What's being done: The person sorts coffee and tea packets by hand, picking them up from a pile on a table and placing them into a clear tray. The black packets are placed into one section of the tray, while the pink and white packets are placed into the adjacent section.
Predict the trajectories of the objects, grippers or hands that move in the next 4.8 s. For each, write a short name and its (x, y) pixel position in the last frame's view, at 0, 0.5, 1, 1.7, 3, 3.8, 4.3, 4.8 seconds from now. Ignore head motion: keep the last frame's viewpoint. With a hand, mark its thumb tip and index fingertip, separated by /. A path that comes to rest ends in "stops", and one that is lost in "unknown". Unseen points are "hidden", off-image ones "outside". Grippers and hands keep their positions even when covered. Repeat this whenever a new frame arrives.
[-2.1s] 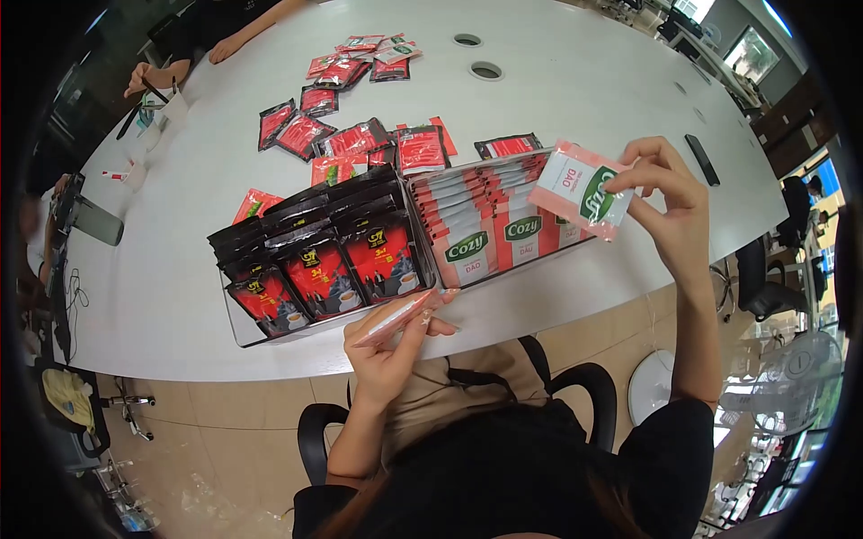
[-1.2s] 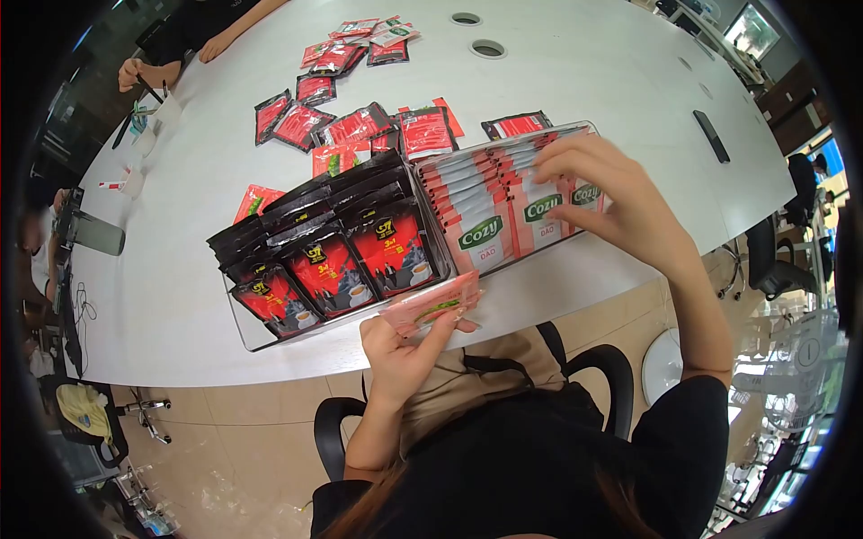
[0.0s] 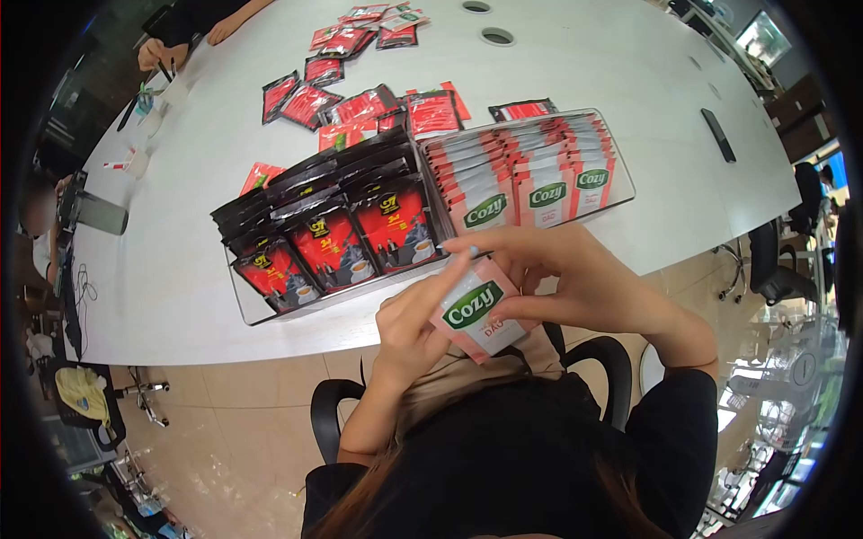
pink and white Cozy tea packet: (479, 310) (598, 184) stops
red and white Cozy tea packet: (260, 178) (260, 178) (260, 178) (260, 178) (280, 168) (214, 229) (157, 302) (380, 286)
red and white Cozy tea packet: (347, 136) (347, 136) (347, 136) (347, 136) (347, 136) (335, 131) (167, 249) (418, 261)
right hand: (505, 317)/(456, 251) (623, 169)/(625, 144) (577, 249)/(555, 211) (481, 264)/(485, 235) (489, 273)/(489, 242) (510, 275)/(515, 236) (482, 95)/(449, 71) (455, 107)/(444, 94)

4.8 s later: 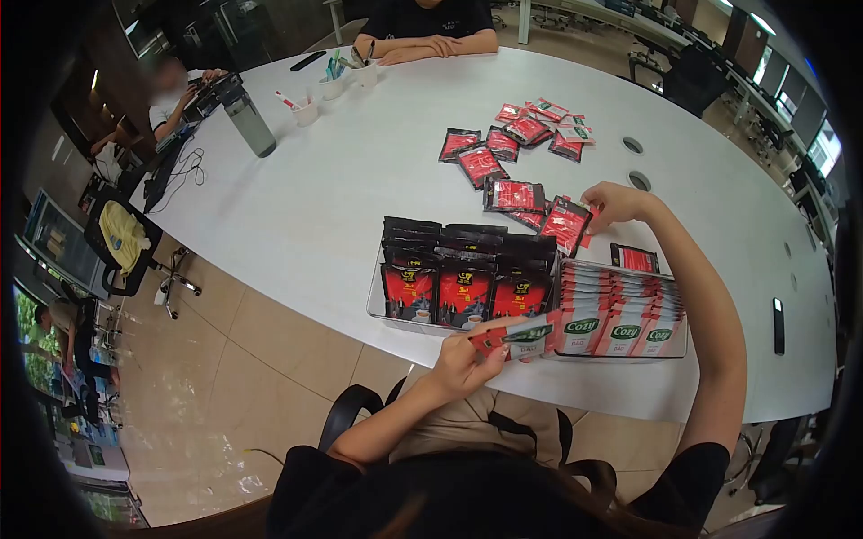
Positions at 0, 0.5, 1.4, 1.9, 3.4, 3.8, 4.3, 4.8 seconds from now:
red and white Cozy tea packet: (491, 340) (471, 320) (467, 321) (469, 324) (507, 332) (521, 332) (536, 361) (663, 339)
red and white Cozy tea packet: (526, 337) (509, 323) (506, 320) (514, 324) (616, 336) stops
red and white Cozy tea packet: (588, 224) (644, 192) (579, 336) stops
left hand: (504, 350)/(509, 321) (483, 334)/(492, 308) (482, 330)/(489, 308) (488, 337)/(496, 311) (507, 351)/(513, 326) (509, 355)/(520, 331) (518, 372)/(533, 355) unknown
right hand: (590, 233)/(585, 217) (668, 211)/(659, 206) (587, 331)/(581, 308) (568, 376)/(576, 352) (588, 377)/(597, 358) (588, 387)/(595, 355) (554, 373)/(549, 361) (680, 349)/(676, 337)

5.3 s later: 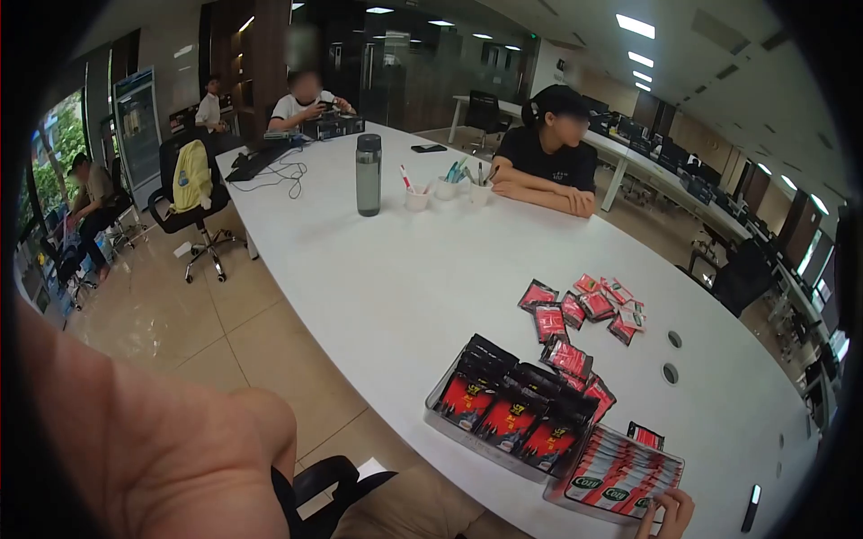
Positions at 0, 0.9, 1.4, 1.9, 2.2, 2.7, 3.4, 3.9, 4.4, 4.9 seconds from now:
black and red G7 coffee packet: (649, 436) (649, 436) (649, 436) (649, 436) (647, 437) (606, 399) (586, 353) (607, 337) (467, 467) (444, 482)
black and red G7 coffee packet: (599, 396) (599, 396) (599, 396) (599, 396) (599, 396) (599, 396) (569, 358) (593, 335) (470, 450) (474, 465)
black and red G7 coffee packet: (568, 358) (568, 358) (568, 358) (568, 358) (568, 358) (568, 358) (555, 357) (584, 329) (489, 415) (528, 446)
right hand: (656, 504)/(661, 495) (617, 512)/(628, 516) (611, 520)/(629, 513) (680, 438)/(683, 436) (643, 451)/(655, 434) (603, 412)/(606, 387) (577, 362)/(584, 354) (599, 348)/(616, 327) (492, 470)/(494, 452) (513, 464)/(533, 427)

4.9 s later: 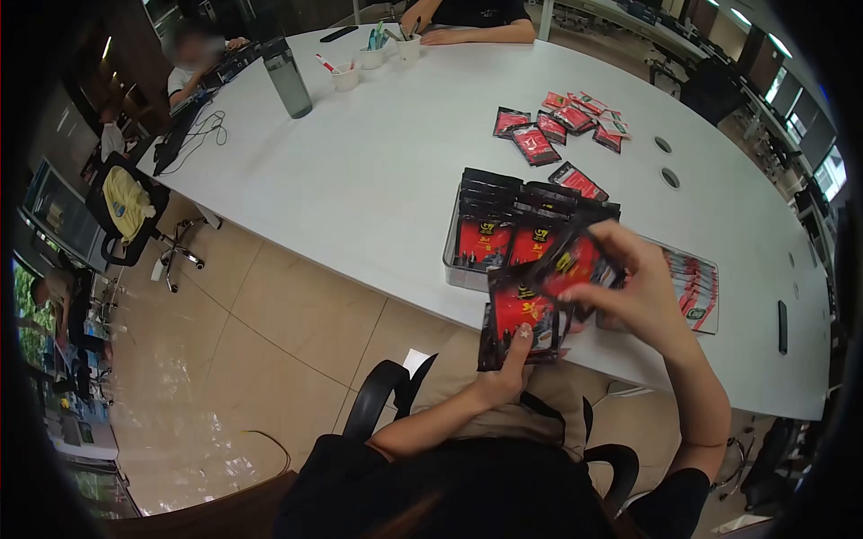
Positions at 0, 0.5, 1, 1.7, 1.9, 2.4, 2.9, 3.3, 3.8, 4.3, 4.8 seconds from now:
black and red G7 coffee packet: (499, 344) (449, 348) (446, 339) (451, 328) (461, 330) (434, 318) (445, 316) (466, 317) (529, 309) (592, 264) (586, 264)
black and red G7 coffee packet: (523, 313) (457, 303) (464, 298) (480, 293) (499, 297) (503, 222) (479, 238) (481, 237) (487, 242) (487, 242) hidden
black and red G7 coffee packet: (578, 269) (541, 256) (536, 250) (546, 250) stops
left hand: (528, 322)/(548, 291) (457, 316)/(479, 275) (462, 310)/(477, 273) (486, 305)/(498, 276) (503, 309)/(519, 292) (460, 302)/(439, 271) (469, 304)/(455, 274) (498, 314)/(496, 292) (527, 331)/(522, 311) (541, 306)/(549, 279) (543, 258)/(580, 175)
right hand: (568, 296)/(573, 247) (543, 256)/(549, 227) (544, 264)/(517, 167) (544, 257)/(526, 165) (523, 270)/(522, 239) (517, 206)/(526, 188) (488, 263)/(478, 164) (483, 253)/(483, 173) (542, 310)/(537, 277) (594, 271)/(593, 216) (578, 281)/(583, 178)

